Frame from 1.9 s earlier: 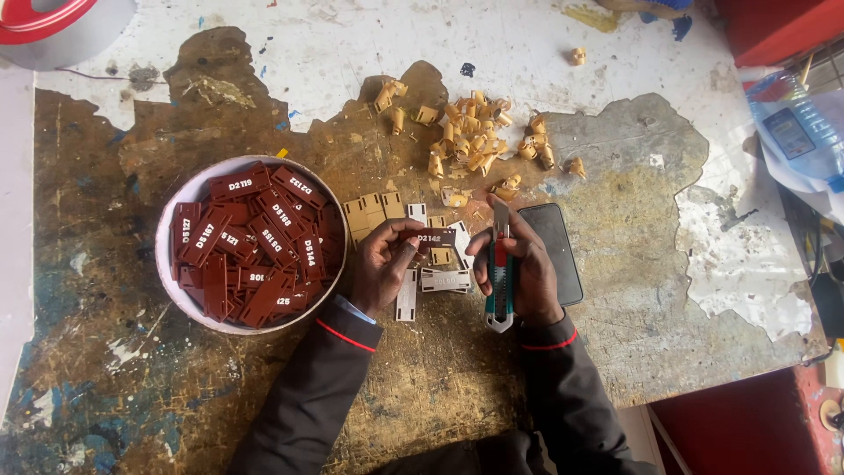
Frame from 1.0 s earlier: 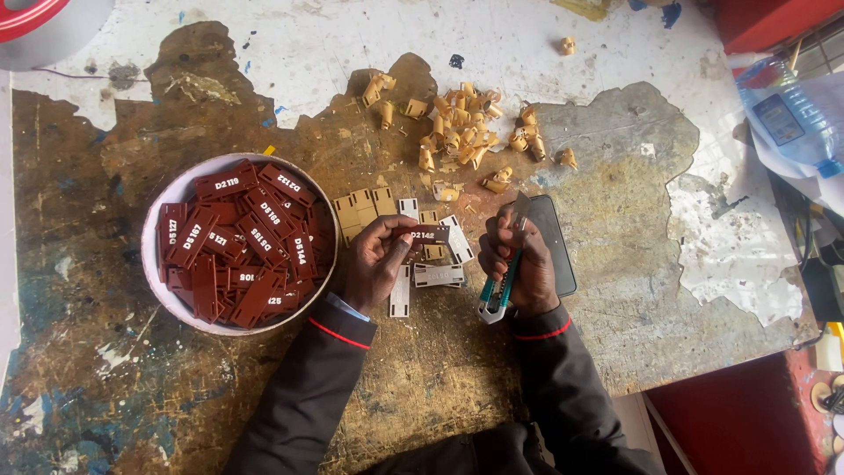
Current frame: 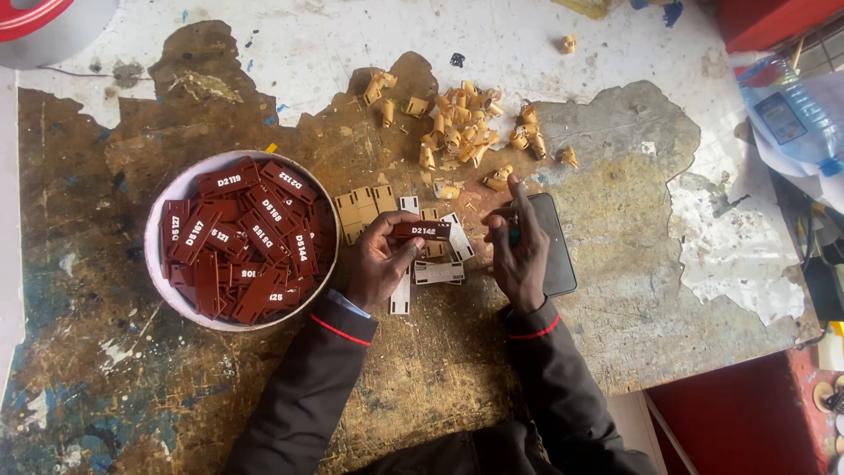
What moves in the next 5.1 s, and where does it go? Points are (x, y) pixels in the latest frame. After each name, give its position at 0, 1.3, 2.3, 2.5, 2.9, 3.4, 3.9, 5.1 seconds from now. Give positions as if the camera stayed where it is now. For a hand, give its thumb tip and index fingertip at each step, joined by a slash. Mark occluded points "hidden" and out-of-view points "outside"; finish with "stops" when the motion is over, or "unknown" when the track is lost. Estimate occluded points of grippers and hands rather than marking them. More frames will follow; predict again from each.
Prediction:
maroon plastic tag marked D2 142: (423, 231) (409, 237) (414, 220) (415, 225) (417, 227) (417, 229) (421, 226) (404, 211)
teal and red utility knife: (513, 237) (456, 259) (457, 256) (457, 255) (457, 256) (457, 260) (461, 262) (466, 258)
left hand: (417, 241)/(414, 218) (405, 240)/(414, 225) (410, 232)/(413, 210) (410, 234)/(413, 210) (409, 237)/(414, 215) (414, 237)/(421, 212) (409, 241)/(396, 193) (413, 239)/(392, 184)
right hand: (495, 218)/(515, 177) (439, 258)/(434, 255) (441, 254)/(434, 259) (441, 252)/(434, 259) (439, 255)/(433, 259) (438, 260)/(430, 256) (444, 260)/(429, 249) (443, 257)/(435, 257)

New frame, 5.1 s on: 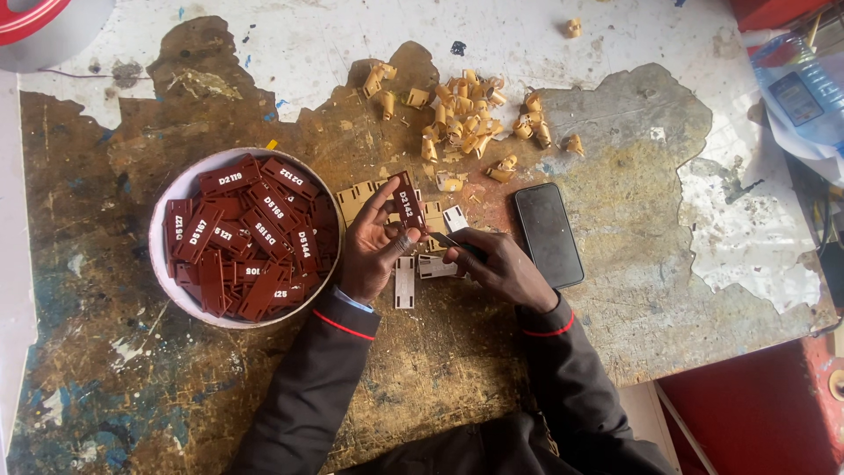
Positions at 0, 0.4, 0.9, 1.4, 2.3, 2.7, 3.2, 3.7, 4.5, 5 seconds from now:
maroon plastic tag marked D2 142: (407, 205) (409, 206) (421, 213) (418, 211) (428, 224) stops
left hand: (417, 233)/(395, 177) (419, 234)/(395, 177) (428, 245)/(409, 188) (427, 240)/(407, 184) (429, 238)/(412, 187) stops
right hand: (448, 251)/(440, 250) (458, 239)/(450, 237) (458, 242)/(459, 212) (458, 242)/(458, 216) (447, 241)/(448, 269) stops

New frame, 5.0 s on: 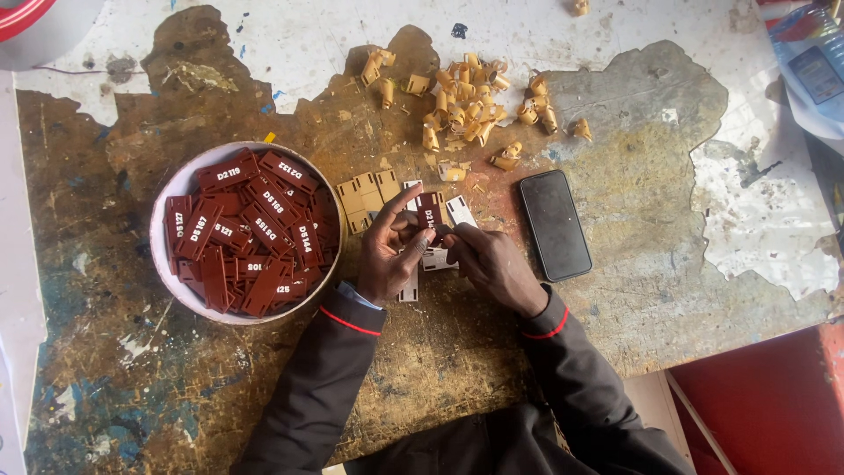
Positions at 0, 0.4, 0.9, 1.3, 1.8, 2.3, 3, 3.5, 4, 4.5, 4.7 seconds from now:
maroon plastic tag marked D2 142: (430, 220) (430, 220) (429, 221) (429, 222) (433, 221) (429, 217) (412, 208) (400, 205) (405, 201) stops
left hand: (428, 232)/(414, 183) (429, 232)/(414, 184) (430, 233)/(415, 184) (431, 233)/(415, 185) (433, 234)/(420, 182) (430, 232)/(412, 181) (418, 222)/(390, 176) (388, 206)/(376, 176) (405, 218)/(379, 178) (411, 220)/(383, 178) (411, 222)/(385, 180)
right hand: (447, 240)/(450, 259) (448, 239)/(449, 257) (447, 241)/(449, 256) (446, 240)/(448, 255) (452, 242)/(458, 256) (450, 241)/(452, 253) (451, 246)/(449, 258) (447, 243)/(452, 197) (433, 249)/(423, 216) stops

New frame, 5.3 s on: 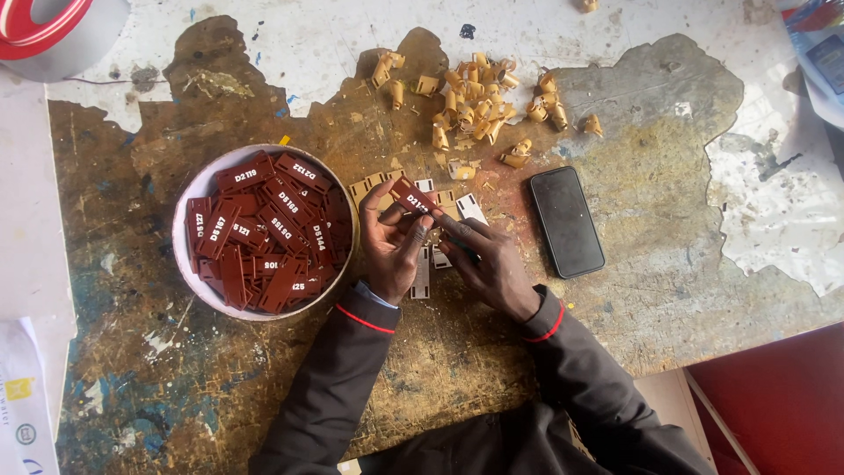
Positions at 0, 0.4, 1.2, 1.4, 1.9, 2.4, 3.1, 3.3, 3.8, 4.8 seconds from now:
maroon plastic tag marked D2 142: (417, 202) (414, 204) (428, 218) (433, 235) (446, 222) (436, 218) (425, 224) (423, 221) (429, 235) (436, 241)
teal and red utility knife: (462, 245) (471, 237) (480, 245) (478, 248) (494, 242) (495, 235) (481, 256) (470, 257) (484, 275) (480, 270)
tan backing paper: hidden hidden hidden hidden hidden hidden hidden (423, 221) (429, 235) (436, 232)
left hand: (429, 220)/(392, 182) (426, 218)/(388, 182) (446, 229)/(406, 197) (430, 218)/(403, 207) (399, 213)/(421, 206) (418, 219)/(421, 214) (435, 221)/(433, 191) (420, 225)/(428, 186) (430, 218)/(448, 215) (441, 230)/(450, 231)
right hand: (446, 247)/(436, 217) (457, 238)/(454, 201) (450, 241)/(457, 214) (449, 248)/(452, 222) (469, 238)/(467, 216) (475, 229)/(472, 208) (448, 240)/(449, 220) (442, 254)/(442, 228) (472, 231)/(454, 246) (454, 239)/(457, 263)

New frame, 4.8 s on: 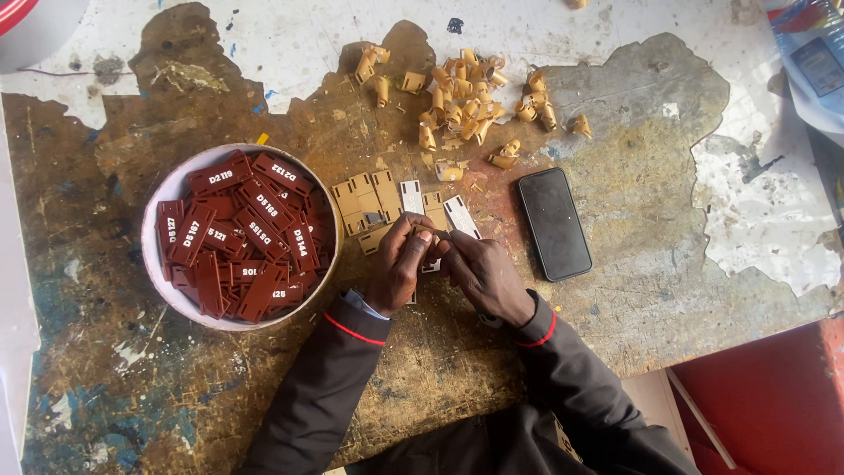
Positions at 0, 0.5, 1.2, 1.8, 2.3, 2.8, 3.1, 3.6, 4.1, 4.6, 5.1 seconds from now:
teal and red utility knife: (468, 276) (467, 276) (459, 263) (455, 250) hidden hidden hidden hidden hidden (526, 259) (529, 256)
tan backing paper: (423, 235) (423, 235) (426, 237) (429, 238) (431, 237) (431, 240) (433, 244) (433, 247) (436, 257) (432, 257) (436, 243)
left hand: (428, 233)/(438, 234) (429, 232)/(436, 235) (426, 236)/(435, 238) (434, 229)/(438, 222) (427, 223)/(438, 226) (428, 223)/(450, 237) (433, 231)/(457, 235) (431, 234)/(458, 228) (437, 250)/(458, 230) (432, 240)/(450, 219) (424, 232)/(438, 210)
right hand: (441, 244)/(444, 268) (439, 245)/(442, 269) (438, 250)/(443, 270) (448, 250)/(453, 266) (451, 245)/(453, 260) (458, 239)/(457, 254) (457, 238)/(462, 249) (460, 238)/(463, 245) (454, 243)/(467, 250) stops

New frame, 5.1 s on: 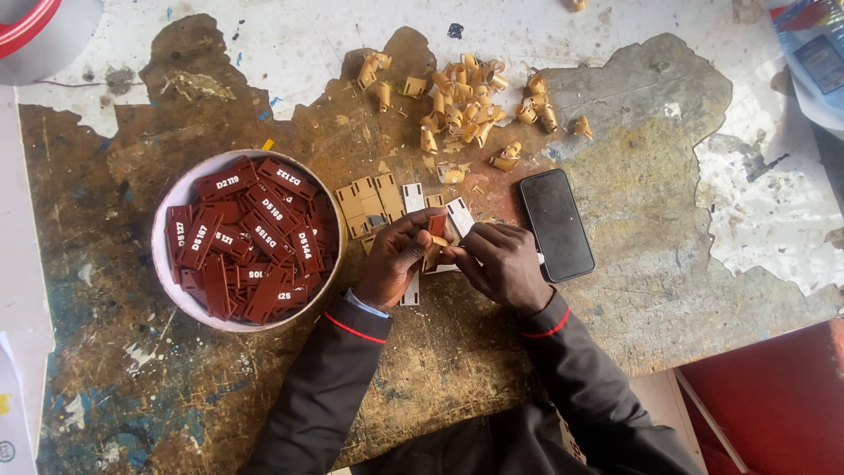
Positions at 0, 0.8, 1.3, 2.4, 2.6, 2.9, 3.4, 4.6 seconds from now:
maroon plastic tag marked D2 142: (434, 237) (436, 244) (417, 224) (427, 235) (426, 240) (417, 233) (420, 231) (427, 233)
teal and red utility knife: (530, 257) (505, 263) (490, 267) (483, 250) (491, 279) (489, 282) (480, 286) (493, 279)
tan backing paper: (438, 245) (442, 250) (440, 248) (446, 192) stops
left hand: (426, 234)/(441, 213) (431, 235)/(445, 221) (405, 212)/(425, 199) (413, 236)/(424, 205) (413, 244)/(422, 211) (398, 240)/(408, 207) (432, 238)/(419, 196) (382, 212)/(397, 203)
right hand: (454, 247)/(470, 258) (451, 249)/(446, 254) (461, 248)/(460, 255) (444, 260)/(450, 249) (452, 246)/(451, 257) (459, 243)/(447, 251) (443, 253)/(440, 260) (456, 246)/(451, 253)

